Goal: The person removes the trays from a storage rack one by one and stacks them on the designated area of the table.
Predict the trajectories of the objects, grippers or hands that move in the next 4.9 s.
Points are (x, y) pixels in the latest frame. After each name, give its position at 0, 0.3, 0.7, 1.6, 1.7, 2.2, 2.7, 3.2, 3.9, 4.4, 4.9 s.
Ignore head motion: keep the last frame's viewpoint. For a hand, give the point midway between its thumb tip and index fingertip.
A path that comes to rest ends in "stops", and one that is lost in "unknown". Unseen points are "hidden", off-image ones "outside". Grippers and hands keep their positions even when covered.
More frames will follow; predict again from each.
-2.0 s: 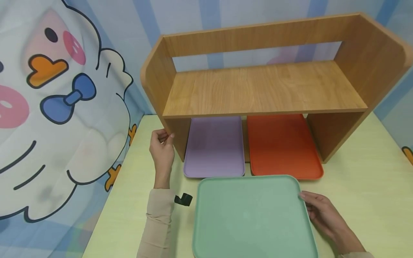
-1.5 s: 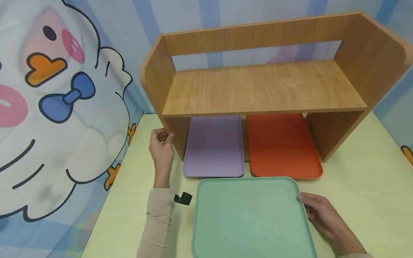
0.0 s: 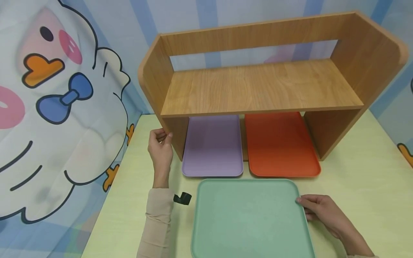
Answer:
right hand: (287, 195) (289, 196) (289, 201) (289, 200) (289, 200) (289, 198) (292, 185) (297, 180) (299, 175) (297, 171) (293, 168)

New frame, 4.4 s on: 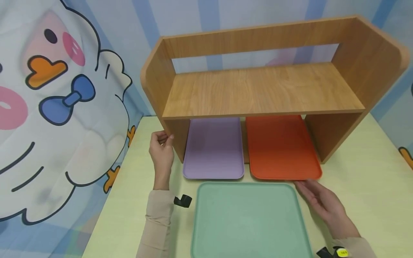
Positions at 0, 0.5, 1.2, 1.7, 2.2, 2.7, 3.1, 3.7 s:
right hand: (298, 173) (294, 171) (294, 171) (296, 171) (298, 169) (300, 169) (301, 169) (306, 168)

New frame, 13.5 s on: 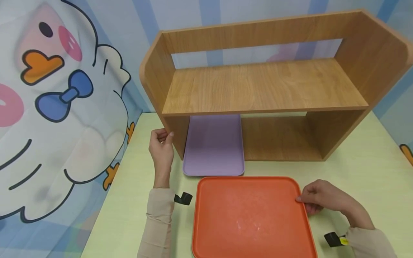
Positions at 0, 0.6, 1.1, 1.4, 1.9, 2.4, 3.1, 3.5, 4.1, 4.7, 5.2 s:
right hand: (293, 197) (293, 194) (292, 174) (290, 166) (281, 160) (266, 159) (253, 159) (247, 160) (241, 161) (237, 163) (237, 165)

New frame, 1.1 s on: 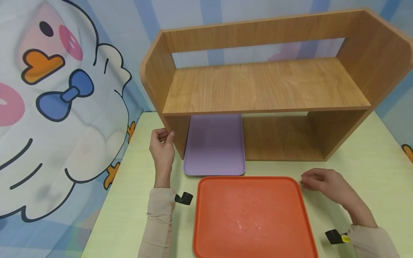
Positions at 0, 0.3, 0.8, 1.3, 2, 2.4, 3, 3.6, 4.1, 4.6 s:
right hand: (293, 174) (291, 166) (282, 160) (266, 159) (254, 159) (247, 160) (241, 161) (238, 163) (238, 164) (238, 161)

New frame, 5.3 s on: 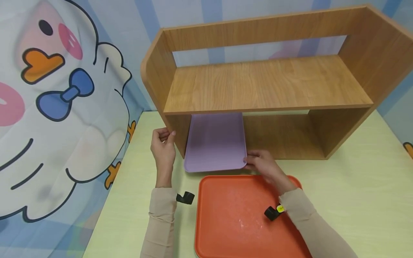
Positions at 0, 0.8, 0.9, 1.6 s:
purple tray: (217, 138) (224, 141) (226, 142) (236, 150)
right hand: (242, 154) (256, 152) (259, 152) (273, 154)

